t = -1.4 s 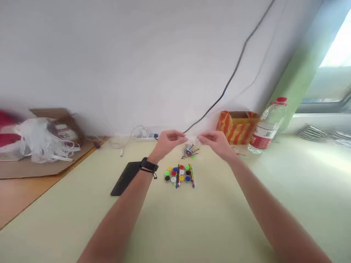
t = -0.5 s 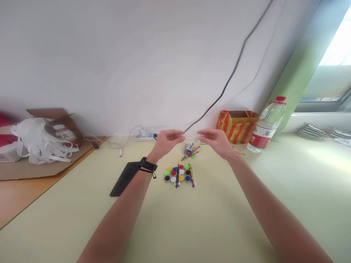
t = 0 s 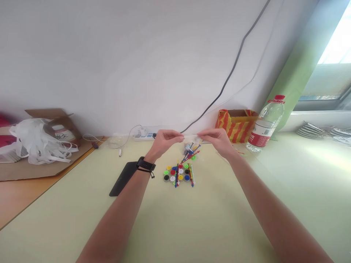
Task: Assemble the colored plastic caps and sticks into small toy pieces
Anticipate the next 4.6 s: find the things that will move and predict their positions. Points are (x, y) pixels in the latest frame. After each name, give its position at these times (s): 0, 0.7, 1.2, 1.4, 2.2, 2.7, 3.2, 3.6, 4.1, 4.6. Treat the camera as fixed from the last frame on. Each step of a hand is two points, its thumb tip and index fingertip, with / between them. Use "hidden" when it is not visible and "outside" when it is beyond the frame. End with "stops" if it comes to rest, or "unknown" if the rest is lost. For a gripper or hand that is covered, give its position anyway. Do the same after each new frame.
clear plastic bag of colored parts: (190, 150) (188, 149) (188, 148) (189, 150) (190, 151) (190, 151) (191, 152) (193, 160) (230, 147) (230, 149)
left hand: (185, 139)/(184, 139) (186, 139)/(186, 138) (187, 137)/(187, 135) (189, 138)/(189, 137) (190, 141)/(191, 137) (190, 139)/(191, 137) (194, 144)/(194, 139) (189, 146)/(188, 146) (169, 134)/(168, 135) (184, 146)/(182, 150)
right hand: (201, 137)/(198, 136) (198, 138)/(197, 139) (198, 137)/(196, 134) (197, 139)/(196, 142) (198, 139)/(198, 140) (198, 139)/(195, 139) (197, 143)/(195, 146) (197, 149)/(201, 155) (233, 138)/(232, 140) unknown

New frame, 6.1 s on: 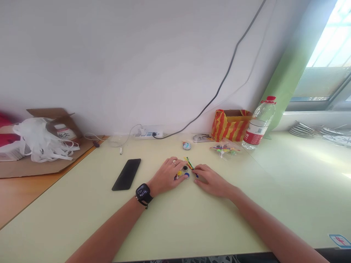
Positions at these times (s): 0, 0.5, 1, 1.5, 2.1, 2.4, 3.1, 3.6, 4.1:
yellow plastic cap: (180, 174) (180, 174) (180, 174) (184, 175) (190, 182) (192, 184) (191, 174) (189, 170) (189, 173)
yellow plastic stick: (190, 166) hidden hidden hidden (194, 164) (195, 164) (197, 161) (188, 172) (191, 173)
left hand: (186, 176)/(189, 167) (184, 175)/(186, 171) (186, 179)/(187, 168) (185, 177)/(185, 174) (191, 186)/(192, 183) (192, 188)/(193, 184) (194, 180)/(193, 174) (193, 176)/(191, 168) (192, 177)/(192, 173)
right hand: (196, 182)/(190, 174) (199, 178)/(194, 172) (200, 177)/(194, 169) (195, 180)/(190, 170) (200, 168)/(198, 159) (196, 172)/(193, 165) (204, 162)/(205, 161) (199, 169)/(198, 171) (197, 172)/(197, 174)

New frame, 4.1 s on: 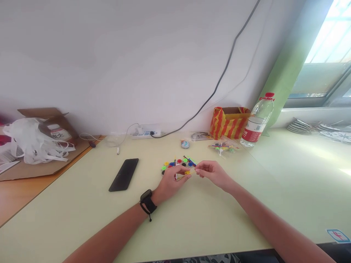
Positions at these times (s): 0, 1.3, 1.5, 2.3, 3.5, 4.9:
blue plastic cap: (190, 164) (190, 164) (190, 164) (190, 164) (190, 164) (189, 179)
blue plastic stick: (194, 164) (194, 164) (194, 164) (194, 164) (194, 164) (197, 170)
left hand: (191, 176)/(191, 172) (190, 173)/(188, 169) (190, 173)/(188, 169) (191, 176)/(189, 171) (182, 170)/(185, 163) (192, 183)/(192, 182)
right hand: (196, 171)/(196, 173) (202, 162)/(197, 170) (200, 165)/(200, 149) (194, 169)/(197, 176) (218, 165)/(222, 171) (205, 173)/(204, 174)

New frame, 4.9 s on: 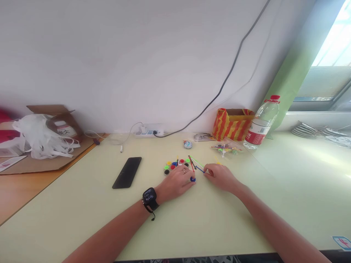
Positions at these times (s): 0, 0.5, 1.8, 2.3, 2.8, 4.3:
blue plastic cap: (192, 179) (190, 177) (189, 169) (190, 173) (191, 174) (194, 173)
blue plastic stick: (201, 170) (200, 171) (195, 171) (191, 174) (188, 176) (195, 174)
left hand: (194, 183)/(194, 182) (192, 180)/(194, 178) (195, 177)/(192, 169) (195, 177)/(194, 172) (194, 179)/(196, 175) (194, 175)/(193, 172)
right hand: (207, 174)/(206, 175) (207, 174)/(205, 175) (201, 175)/(197, 168) (197, 178)/(195, 173) (196, 179)/(194, 177) (199, 170)/(205, 181)

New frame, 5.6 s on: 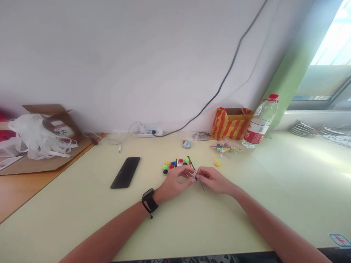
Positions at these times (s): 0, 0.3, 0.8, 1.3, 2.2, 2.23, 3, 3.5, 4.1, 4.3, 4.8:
blue plastic cap: (195, 176) (203, 176) (211, 171) (218, 165) stops
blue plastic stick: (200, 183) (204, 181) (212, 173) (220, 166) stops
white plastic cap: hidden hidden (180, 165) (180, 165) (180, 165) (180, 165) (184, 168) (185, 170) (188, 171) (189, 172) (191, 174)
left hand: (195, 180)/(196, 174) (186, 174)/(190, 168) (182, 172)/(186, 165) (181, 170)/(179, 157) (177, 168)/(183, 162) (178, 169)/(183, 163) (184, 171)/(184, 168) (186, 172)/(188, 171) (191, 176)/(192, 171) (194, 179)/(194, 172) (193, 177)/(195, 174)
right hand: (197, 177)/(201, 182) (205, 180)/(209, 181) (219, 165)/(214, 164) (199, 178)/(194, 168) (200, 178)/(195, 169) (200, 178)/(195, 169) (205, 172)/(203, 174) (205, 165)/(203, 166) (198, 169)/(198, 172) (197, 172)/(194, 172) (194, 176)/(194, 176)

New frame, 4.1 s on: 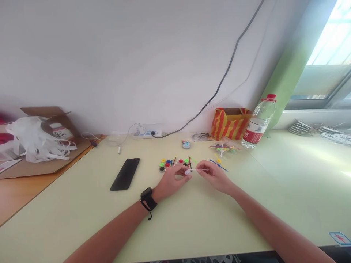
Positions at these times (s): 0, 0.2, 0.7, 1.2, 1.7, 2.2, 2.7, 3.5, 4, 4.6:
white plastic stick: (199, 169) (193, 173) (193, 175) (190, 176) (189, 177) (188, 179) (189, 179) (191, 180) (190, 180) (194, 182)
left hand: (191, 177)/(191, 172) (194, 180)/(193, 173) (193, 178)/(195, 175) (192, 178)/(194, 176) (191, 178)/(194, 178) (193, 179)/(195, 175) (194, 180)/(196, 177) (194, 180)/(196, 179) (194, 181)/(195, 180) (193, 179)/(193, 177)
right hand: (198, 170)/(198, 173) (196, 173)/(193, 173) (194, 177)/(193, 177) (195, 176)/(195, 180) (196, 177)/(195, 181) (195, 178)/(195, 182) (195, 179)/(195, 183) (194, 180)/(195, 185) (194, 180)/(196, 185) (198, 172)/(195, 167)

